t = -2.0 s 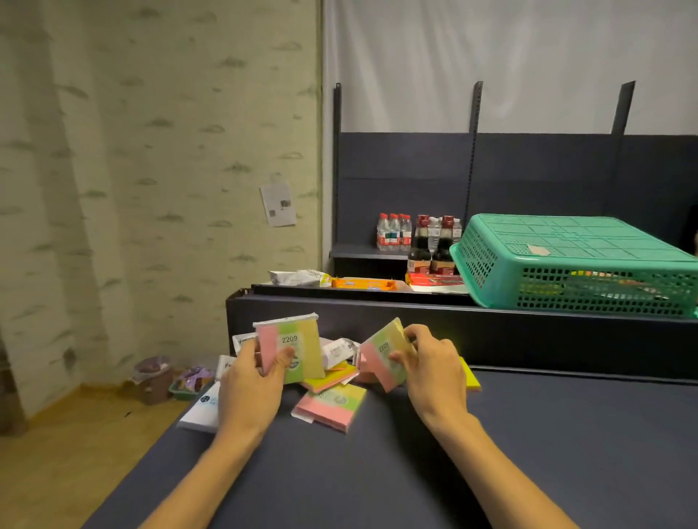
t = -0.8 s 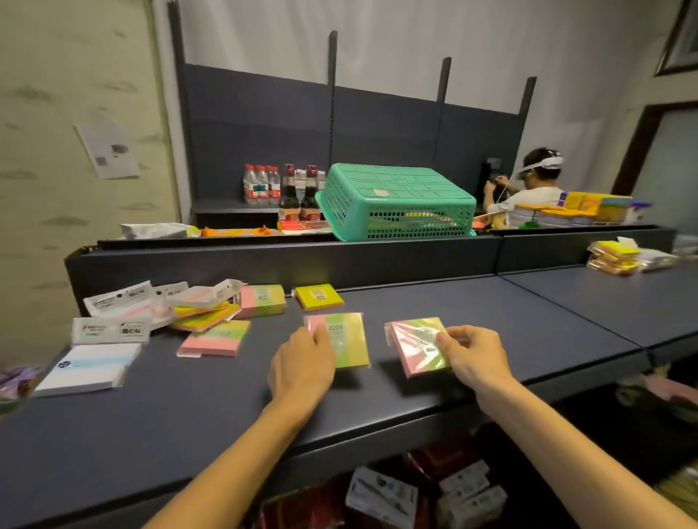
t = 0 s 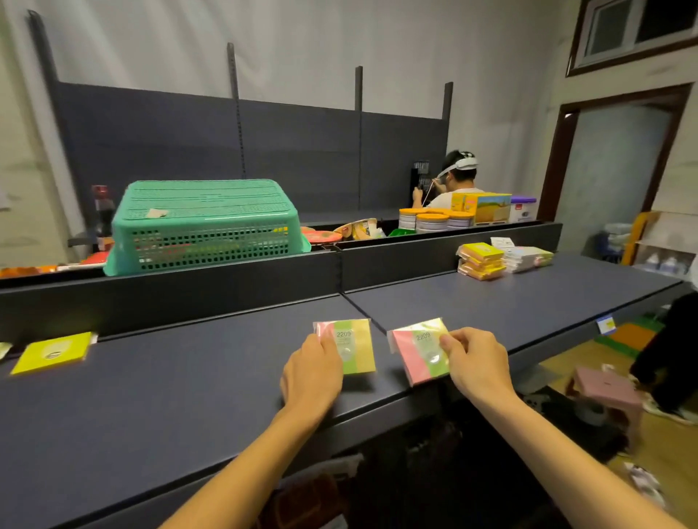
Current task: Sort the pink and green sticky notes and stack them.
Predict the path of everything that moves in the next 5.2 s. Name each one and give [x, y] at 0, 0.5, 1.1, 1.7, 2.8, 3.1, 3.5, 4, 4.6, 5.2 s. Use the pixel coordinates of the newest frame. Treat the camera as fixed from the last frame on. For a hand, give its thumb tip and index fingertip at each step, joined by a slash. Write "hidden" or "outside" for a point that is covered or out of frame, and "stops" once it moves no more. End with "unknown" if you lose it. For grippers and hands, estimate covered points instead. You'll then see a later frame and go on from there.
pink and green sticky note pack: [346, 346] [451, 282] [516, 267] [522, 239] [535, 235] [538, 238] [529, 245] [543, 244] [543, 244] hidden
pink and green sticky note pack: [422, 350] [506, 305] [579, 279] [550, 244] [535, 250] hidden hidden hidden hidden hidden
left hand: [321, 323]/[328, 343] [436, 263]/[436, 280] [504, 251]/[499, 265] [510, 228]/[510, 241] [526, 227]/[516, 236] [529, 231]/[517, 237] [519, 235]/[510, 242] [536, 229]/[527, 230] [546, 260]/[531, 266] [538, 302]/[538, 328]
right hand: [444, 332]/[444, 336] [526, 289]/[523, 294] [593, 266]/[590, 271] [567, 236]/[561, 243] [555, 240]/[556, 246] [563, 241]/[566, 246] [562, 234]/[559, 242] [568, 233]/[563, 239] [556, 255]/[549, 257] [531, 297]/[514, 296]

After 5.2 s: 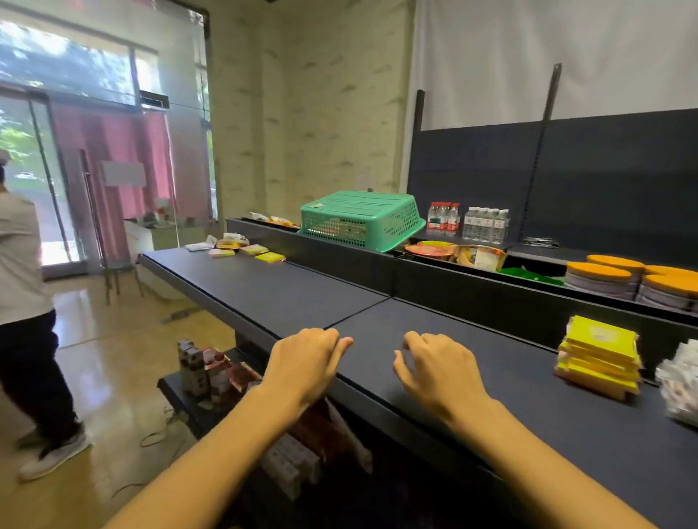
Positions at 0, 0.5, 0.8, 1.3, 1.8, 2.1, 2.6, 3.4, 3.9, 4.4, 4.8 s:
pink and green sticky note pack: [221, 253] [221, 253] [221, 253] [221, 253] [221, 253] [221, 253] [220, 254] [217, 231] stops
pink and green sticky note pack: [254, 249] [254, 249] [254, 249] [254, 249] [254, 249] [254, 249] [254, 249] [254, 249] [254, 250] [247, 242] [237, 234]
left hand: [353, 333]/[330, 351] [225, 300]/[210, 316] [191, 291]/[177, 305] [169, 257]/[157, 267] [200, 242]/[197, 247] [211, 242]/[211, 246] [215, 250]/[213, 250] [217, 223]/[214, 223] [220, 220]/[219, 219] [217, 222]/[221, 219] [216, 222]/[217, 225]
right hand: [393, 345]/[404, 344] [268, 303]/[281, 307] [226, 280]/[238, 284] [201, 257]/[210, 260] [233, 251]/[239, 255] [240, 249]/[245, 253] [241, 239]/[245, 243] [250, 239]/[256, 242] [254, 245]/[265, 248] [248, 237]/[257, 238] [240, 230]/[247, 225]

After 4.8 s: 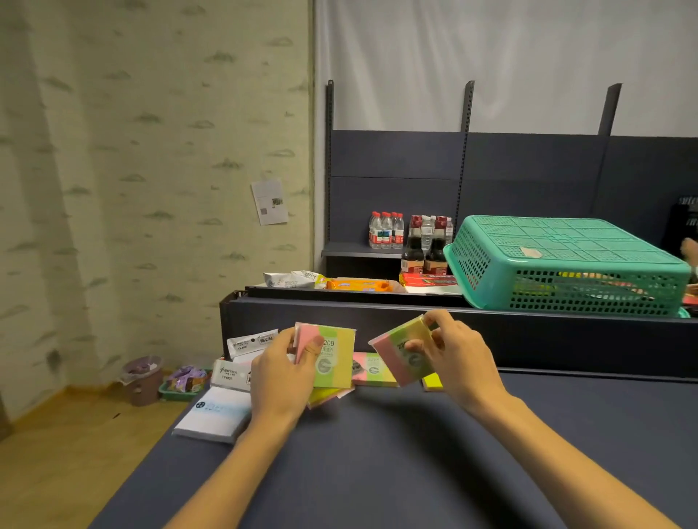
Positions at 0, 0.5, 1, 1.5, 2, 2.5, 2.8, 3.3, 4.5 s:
pink and green sticky note pack: [325, 356] [338, 399] [366, 466] [651, 524] outside outside outside outside outside
pink and green sticky note pack: [407, 350] [451, 394] [505, 491] outside outside outside outside outside outside
left hand: [317, 332]/[311, 339] [323, 369]/[317, 392] [335, 424]/[343, 444] [602, 459]/[594, 470] outside outside outside outside outside
right hand: [412, 338]/[422, 321] [461, 367]/[472, 371] [526, 448]/[532, 455] outside outside outside outside outside outside

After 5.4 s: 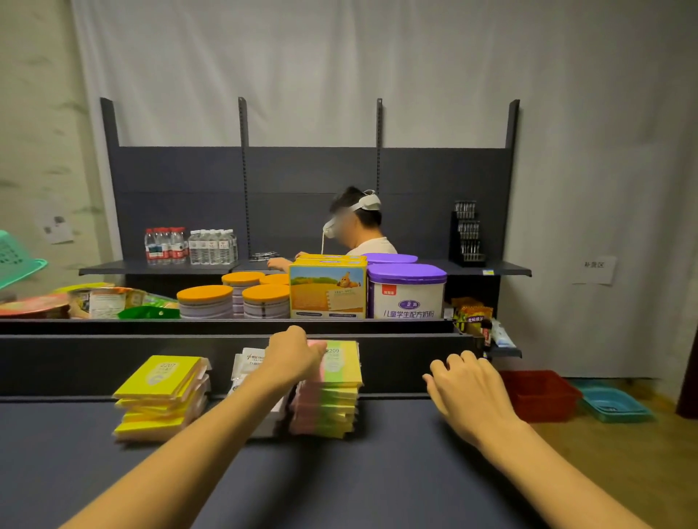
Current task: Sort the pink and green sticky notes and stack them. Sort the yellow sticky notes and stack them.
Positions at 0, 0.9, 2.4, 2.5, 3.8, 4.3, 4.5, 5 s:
left hand: [323, 339]/[306, 351] outside outside outside outside outside outside outside
right hand: [423, 376]/[436, 379] [135, 436]/[151, 427] outside outside outside outside outside outside

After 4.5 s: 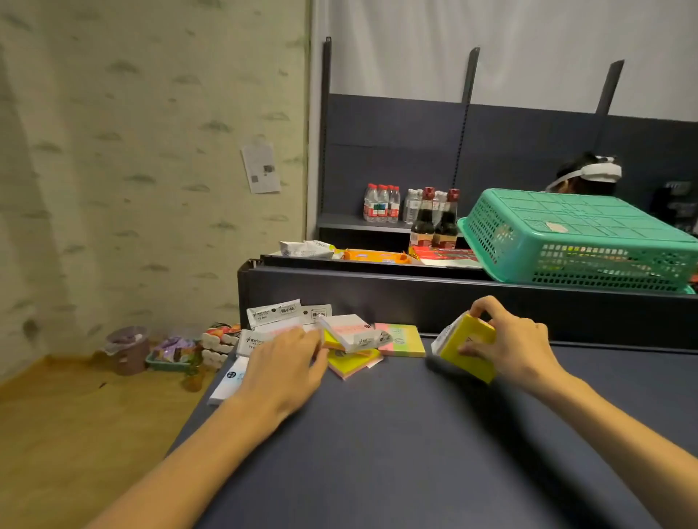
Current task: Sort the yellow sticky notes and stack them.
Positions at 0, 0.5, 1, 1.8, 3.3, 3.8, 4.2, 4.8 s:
yellow sticky note pack: [469, 347] [482, 345] [486, 347] [483, 343] outside outside outside outside
yellow sticky note pack: [334, 341] [331, 336] [334, 328] [354, 328] outside outside outside outside
left hand: [330, 340]/[319, 344] [333, 324]/[320, 331] [326, 316]/[327, 322] [339, 345]/[347, 355] outside outside outside outside
right hand: [455, 341]/[474, 315] [465, 338]/[494, 329] [471, 339]/[496, 331] [476, 332]/[493, 325] outside outside outside outside

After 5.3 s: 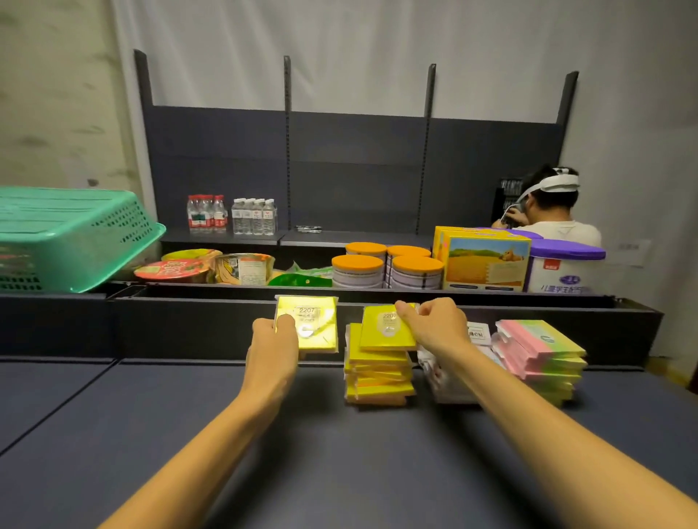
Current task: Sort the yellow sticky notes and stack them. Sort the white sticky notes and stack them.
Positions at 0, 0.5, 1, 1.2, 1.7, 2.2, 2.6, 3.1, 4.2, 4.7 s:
yellow sticky note pack: [306, 323] [339, 313] [377, 324] [377, 330] [375, 325] [375, 325] [375, 325] hidden hidden hidden
left hand: [285, 318]/[291, 327] [325, 305]/[326, 316] [370, 305]/[348, 314] [375, 312]/[355, 313] [353, 325]/[341, 327] [139, 467]/[120, 478] outside outside outside outside
right hand: [398, 299]/[422, 327] [418, 303]/[437, 319] [467, 316]/[479, 328] [468, 318]/[477, 329] [460, 320]/[462, 318] [283, 401]/[305, 402] outside outside outside outside

